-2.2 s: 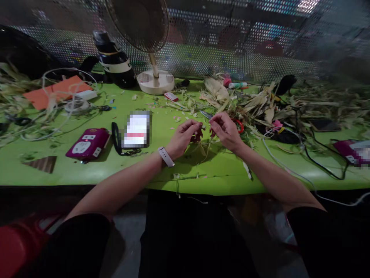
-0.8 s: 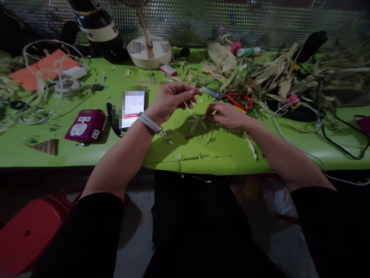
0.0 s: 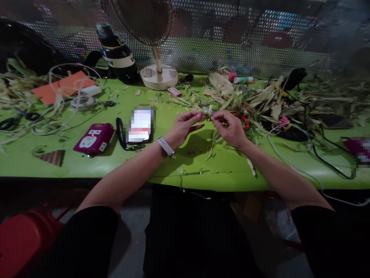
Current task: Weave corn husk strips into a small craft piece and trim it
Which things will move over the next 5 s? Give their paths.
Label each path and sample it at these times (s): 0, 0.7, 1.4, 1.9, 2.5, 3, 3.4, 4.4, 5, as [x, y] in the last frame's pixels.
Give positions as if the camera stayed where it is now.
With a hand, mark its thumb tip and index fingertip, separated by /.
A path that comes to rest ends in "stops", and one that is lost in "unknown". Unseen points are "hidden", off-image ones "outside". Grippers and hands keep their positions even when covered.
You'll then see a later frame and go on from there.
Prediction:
small woven corn husk piece: [208, 115] [211, 115] [212, 119] [212, 119] [211, 120] [211, 123] [211, 120] [210, 122] [209, 123]
left hand: [203, 115]/[202, 115] [208, 120]/[205, 120] [208, 123]/[208, 121] [209, 124]/[210, 122] [207, 121]/[205, 121] [207, 121]/[204, 120] [209, 123]/[210, 119] [209, 123]/[209, 122] [209, 125]/[207, 122]
right hand: [213, 121]/[213, 121] [218, 119]/[219, 120] [216, 123]/[217, 123] [217, 122]/[218, 123] [216, 123]/[217, 126] [216, 124]/[217, 126] [216, 125]/[218, 127] [211, 125]/[215, 117] [212, 125]/[214, 115]

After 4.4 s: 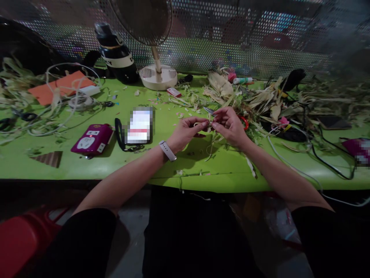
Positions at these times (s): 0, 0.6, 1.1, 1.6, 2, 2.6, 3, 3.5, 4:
small woven corn husk piece: [210, 123] [209, 124] [209, 123] [208, 124] [208, 125] [206, 124] [207, 124] [207, 127] [208, 130]
left hand: [209, 124]/[209, 123] [209, 126]/[207, 123] [205, 122]/[204, 120] [208, 125]/[206, 124] [209, 127]/[209, 125] [209, 125]/[206, 124] [209, 122]/[206, 123] [213, 134]/[208, 127] [210, 137]/[210, 124]
right hand: [211, 125]/[215, 118] [212, 126]/[214, 116] [211, 132]/[211, 121] [210, 126]/[209, 126] [213, 125]/[210, 126] [215, 121]/[215, 120] [211, 125]/[211, 128] [209, 129]/[214, 133] [210, 140]/[212, 140]

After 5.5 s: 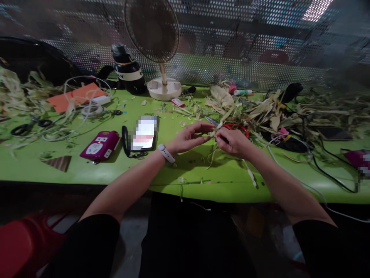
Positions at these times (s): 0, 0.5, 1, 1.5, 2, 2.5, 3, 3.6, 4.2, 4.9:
left hand: [210, 140]/[215, 130] [207, 135]/[207, 133] [208, 138]/[204, 138] [208, 136]/[205, 132] [199, 121]/[200, 131] [212, 130]/[206, 139] [212, 132]/[209, 138] [212, 136]/[210, 139] [212, 140]/[215, 142] [211, 137]/[209, 137]

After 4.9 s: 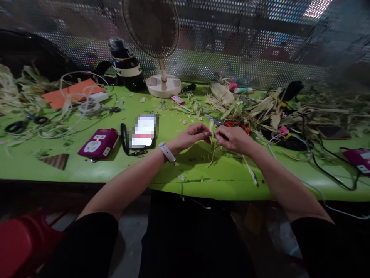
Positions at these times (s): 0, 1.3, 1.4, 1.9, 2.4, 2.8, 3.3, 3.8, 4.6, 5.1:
small woven corn husk piece: [212, 132] [213, 138] [213, 138] [212, 138] [212, 138] [211, 140] [211, 142] [210, 141] [218, 122] [210, 135]
left hand: [211, 135]/[210, 135] [211, 135]/[205, 133] [211, 135]/[205, 132] [210, 135]/[211, 133] [214, 145]/[210, 135] [213, 146]/[210, 137] [213, 145]/[210, 142] [213, 144]/[209, 144] [201, 121]/[200, 118] [212, 138]/[211, 123]
right hand: [217, 138]/[217, 139] [216, 140]/[218, 142] [216, 140]/[218, 142] [216, 142]/[216, 143] [216, 140]/[217, 142] [217, 142]/[218, 144] [218, 145]/[218, 147] [216, 144]/[217, 145] [225, 121]/[222, 124] [219, 136]/[213, 136]

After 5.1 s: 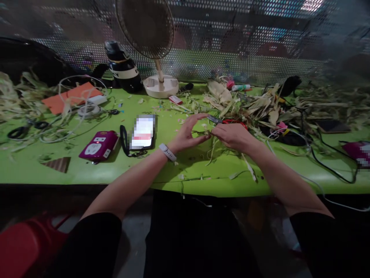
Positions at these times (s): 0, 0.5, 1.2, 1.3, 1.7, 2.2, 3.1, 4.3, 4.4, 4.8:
small woven corn husk piece: [208, 134] [207, 130] [206, 133] [206, 133] [205, 136] [203, 132] [194, 120] [193, 120] [192, 119] [198, 110]
scissors with red and yellow handles: [224, 123] [224, 123] [224, 123] [224, 123] [224, 123] [224, 123] [228, 126] [237, 102] [248, 91] [272, 77]
left hand: [210, 137]/[208, 122] [205, 132]/[200, 116] [210, 138]/[207, 140] [212, 138]/[208, 141] [210, 144]/[206, 145] [208, 136]/[206, 138] [196, 120]/[196, 122] [195, 119]/[194, 122] [194, 116]/[193, 120] [201, 108]/[200, 112]
right hand: [218, 134]/[212, 135] [218, 132]/[209, 133] [212, 137]/[209, 138] [212, 138]/[210, 140] [212, 142]/[209, 144] [216, 135]/[211, 136] [233, 121]/[232, 122] [238, 117]/[242, 119] [242, 111]/[244, 112] [247, 106]/[246, 97]

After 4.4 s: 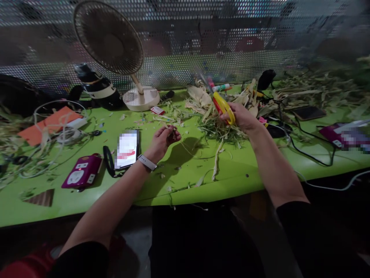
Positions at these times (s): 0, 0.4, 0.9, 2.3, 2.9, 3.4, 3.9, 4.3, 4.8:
small woven corn husk piece: [173, 130] [178, 120] [212, 113] [160, 125] [183, 135] [186, 139] [189, 144] [194, 135] [193, 135]
scissors with red and yellow handles: [217, 99] [235, 84] [239, 75] [203, 133] [190, 143] stops
left hand: [174, 127]/[174, 130] [180, 117]/[179, 121] [214, 108]/[213, 112] [160, 122]/[160, 123] [185, 134]/[185, 135] [191, 145]/[192, 147] [193, 152]/[192, 156] [180, 134]/[175, 127] [191, 141]/[193, 137]
right hand: [219, 116]/[222, 115] [223, 110]/[221, 100] [229, 110]/[228, 105] [201, 134]/[212, 143] [195, 143]/[188, 134] [195, 144]/[193, 138] [197, 153]/[197, 150] [197, 140]/[197, 140] [192, 140]/[192, 137]

